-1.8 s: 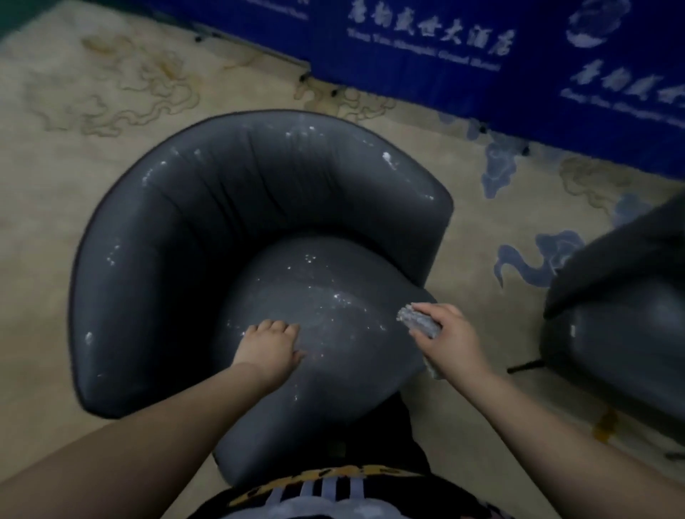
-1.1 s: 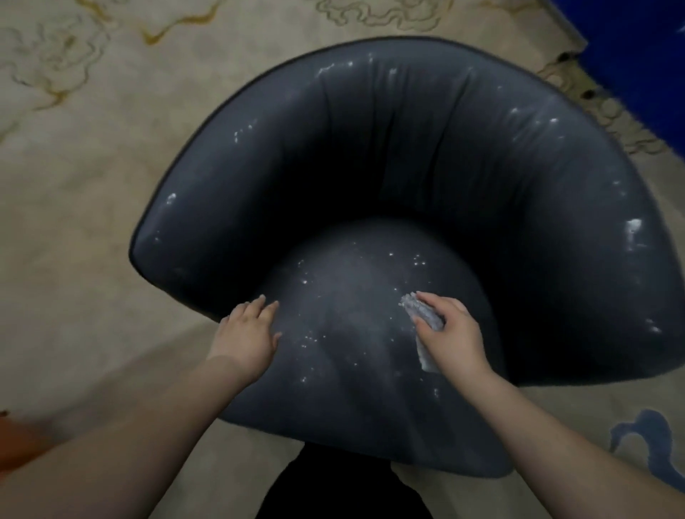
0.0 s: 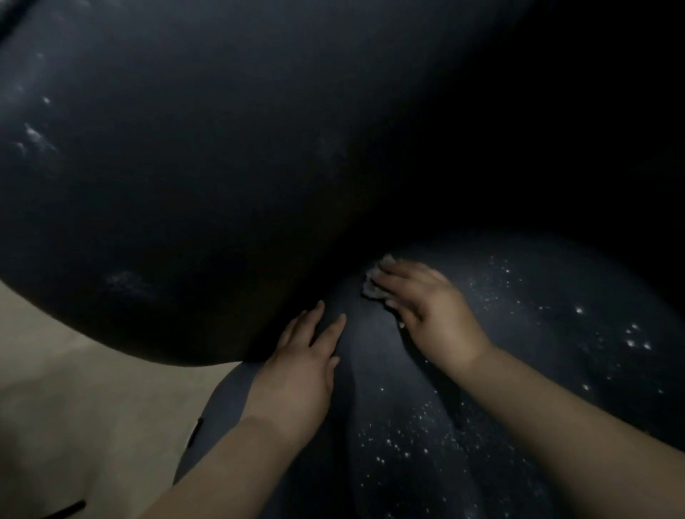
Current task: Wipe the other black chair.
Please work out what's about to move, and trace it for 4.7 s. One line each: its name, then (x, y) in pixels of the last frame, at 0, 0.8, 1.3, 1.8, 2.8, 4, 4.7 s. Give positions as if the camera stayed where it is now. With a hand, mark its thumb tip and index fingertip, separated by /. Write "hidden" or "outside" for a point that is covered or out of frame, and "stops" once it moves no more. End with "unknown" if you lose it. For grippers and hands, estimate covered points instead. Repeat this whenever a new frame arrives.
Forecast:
small gray cleaning cloth: (377, 278) (355, 284) (427, 267) (466, 292) (548, 275) (649, 343) (670, 321)
left hand: (336, 345)/(342, 299) (337, 352)/(335, 310) (364, 322)/(369, 280) (394, 303)/(399, 261) (474, 299)/(473, 253) (543, 341)/(499, 258) (541, 342)/(495, 260)
right hand: (395, 299)/(379, 274) (361, 300)/(353, 280) (434, 279)/(431, 257) (468, 311)/(469, 286) (550, 291)/(552, 271) (646, 357)/(651, 336) (673, 332)/(675, 312)

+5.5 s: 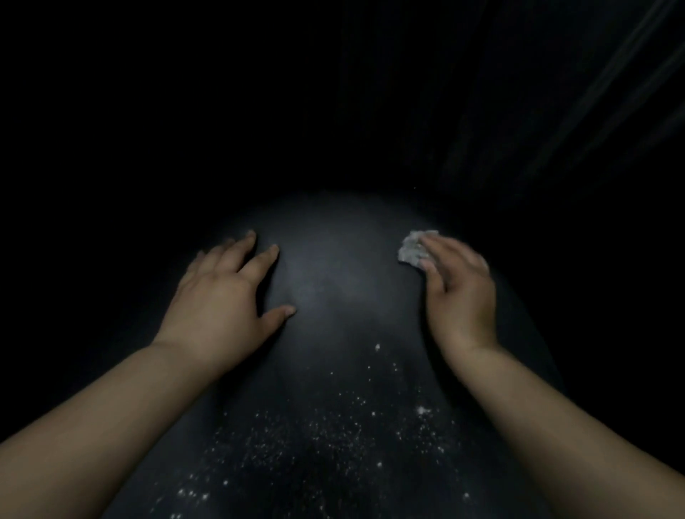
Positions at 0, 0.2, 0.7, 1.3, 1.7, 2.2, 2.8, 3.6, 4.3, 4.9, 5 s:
small gray cleaning cloth: (415, 249) (328, 291) (335, 298) (228, 369) (197, 366) (188, 342) (149, 402) (124, 484) (150, 491) outside outside
left hand: (297, 310)/(275, 240) (270, 311)/(263, 252) (191, 335)/(197, 289) (135, 383)/(131, 324) (116, 423)/(102, 352) (116, 445)/(87, 370) (115, 450)/(87, 382) outside/(62, 473) outside outside outside
right hand: (428, 263)/(421, 239) (346, 308)/(331, 283) (348, 315)/(340, 290) (251, 387)/(226, 360) (224, 379)/(198, 356) (214, 348)/(190, 329) (182, 414)/(149, 393) (159, 490)/(122, 473) (180, 504)/(150, 486) outside outside

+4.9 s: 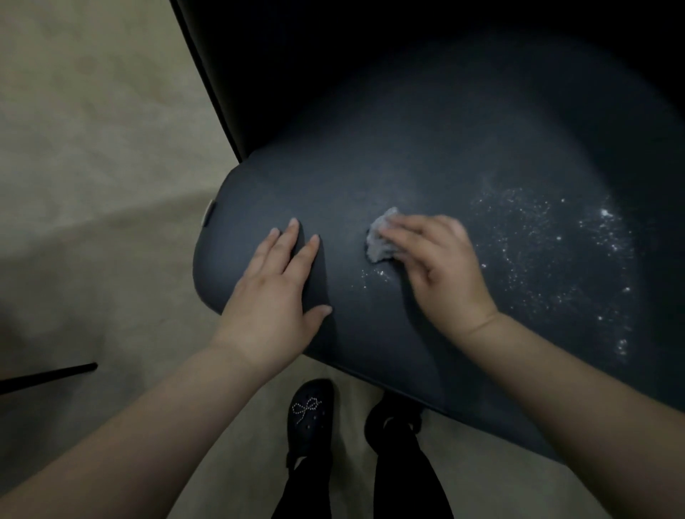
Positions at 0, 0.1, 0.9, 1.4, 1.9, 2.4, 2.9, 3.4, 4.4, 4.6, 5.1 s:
small gray cleaning cloth: (381, 237) (386, 222) (391, 244) (459, 241) (416, 254) (447, 212) (529, 182) (607, 197) (647, 223) (619, 187) (594, 152)
left hand: (331, 304)/(314, 227) (341, 313)/(313, 229) (347, 340)/(315, 232) (402, 307)/(369, 211) (419, 294)/(384, 194) (451, 282)/(407, 185) (492, 267)/(453, 173) (531, 259)/(504, 164) (559, 222)/(547, 136) (552, 217)/(544, 131) (543, 222)/(554, 135)
right hand: (406, 245)/(389, 225) (408, 236)/(394, 212) (411, 253)/(394, 233) (468, 266)/(462, 237) (433, 268)/(418, 245) (466, 222)/(454, 200) (545, 203)/(539, 173) (616, 222)/(616, 193) (652, 245)/(660, 215) (627, 214)/(629, 181) (609, 172)/(605, 144)

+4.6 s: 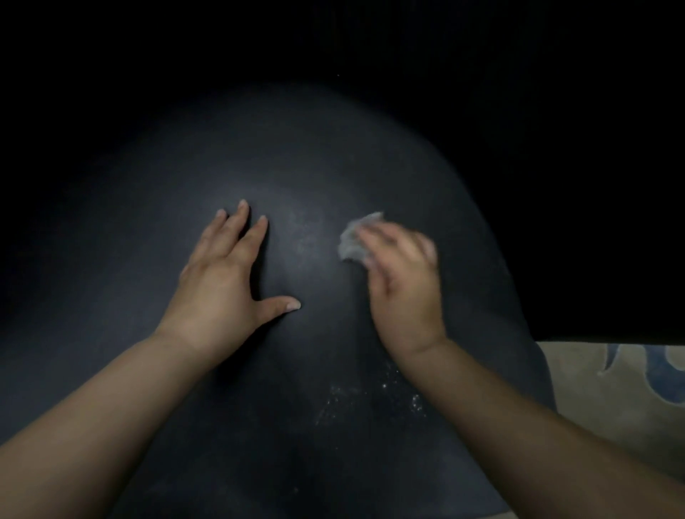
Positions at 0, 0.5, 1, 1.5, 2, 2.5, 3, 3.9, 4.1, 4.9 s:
small gray cleaning cloth: (358, 239) (320, 212) (345, 256) (436, 310) (386, 384) (280, 412) (245, 426) (113, 420) (114, 480) (348, 416)
left hand: (301, 303)/(263, 211) (301, 306)/(274, 212) (301, 306)/(276, 216) (293, 361)/(291, 290) (262, 394)/(273, 332) (217, 446)/(227, 383) (151, 471)/(152, 407) (71, 517)/(37, 456) outside/(44, 458) (192, 499)/(167, 426)
right hand: (377, 261)/(362, 231) (343, 226)/(325, 201) (369, 272)/(348, 247) (448, 337)/(444, 304) (397, 409)/(386, 376) (305, 429)/(286, 400) (272, 447)/(255, 417) (149, 438)/(113, 415) (159, 488)/(106, 475) (373, 442)/(360, 412)

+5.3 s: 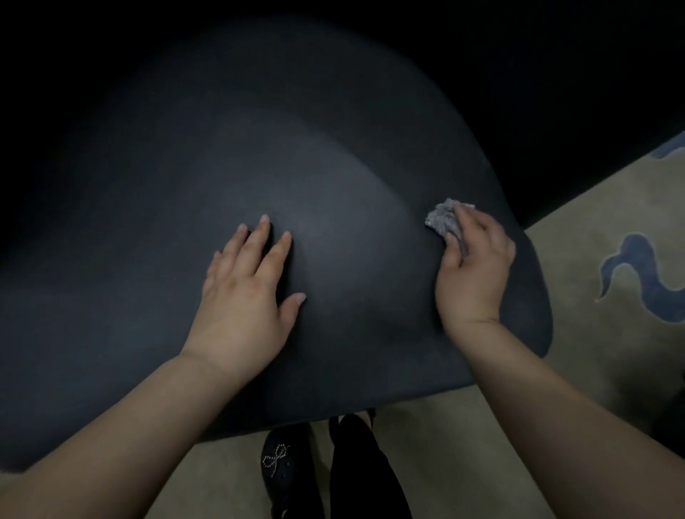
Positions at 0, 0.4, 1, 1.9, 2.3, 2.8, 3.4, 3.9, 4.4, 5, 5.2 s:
small gray cleaning cloth: (446, 219) (473, 173) (425, 83) (369, 87) outside hidden hidden hidden outside hidden hidden
left hand: (303, 293)/(284, 230) (356, 207)/(339, 148) (353, 175)/(341, 113) (165, 184)/(153, 136) outside unknown
right hand: (455, 241)/(459, 207) (481, 186)/(493, 158) (432, 89)/(434, 65) (379, 98)/(371, 63) outside unknown

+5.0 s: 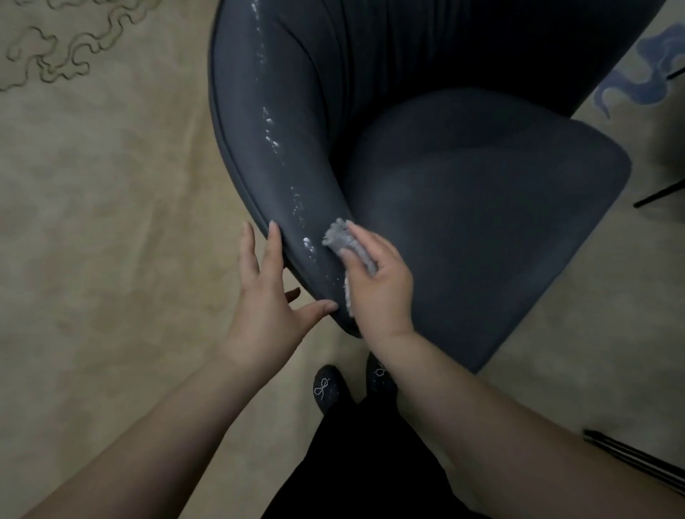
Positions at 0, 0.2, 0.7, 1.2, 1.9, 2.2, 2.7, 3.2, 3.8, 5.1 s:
small gray cleaning cloth: (347, 246) (368, 225) (304, 233) (322, 226) (312, 235) (326, 196) (320, 186) (321, 174) (277, 123) (262, 96)
left hand: (338, 306)/(274, 219) (330, 295)/(263, 205) (313, 280)/(252, 199) (320, 280)/(248, 192) (317, 281)/(248, 191) (317, 265)/(246, 188) (317, 249)/(236, 174) (300, 178)/(229, 140) (289, 171)/(215, 141) (262, 174)/(215, 144)
right hand: (344, 249)/(345, 223) (369, 229)/(372, 206) (314, 237)/(308, 207) (335, 235)/(323, 209) (325, 249)/(314, 227) (335, 205)/(328, 181) (329, 199)/(321, 178) (330, 184)/(320, 162) (292, 130)/(276, 108) (277, 103)/(261, 86)

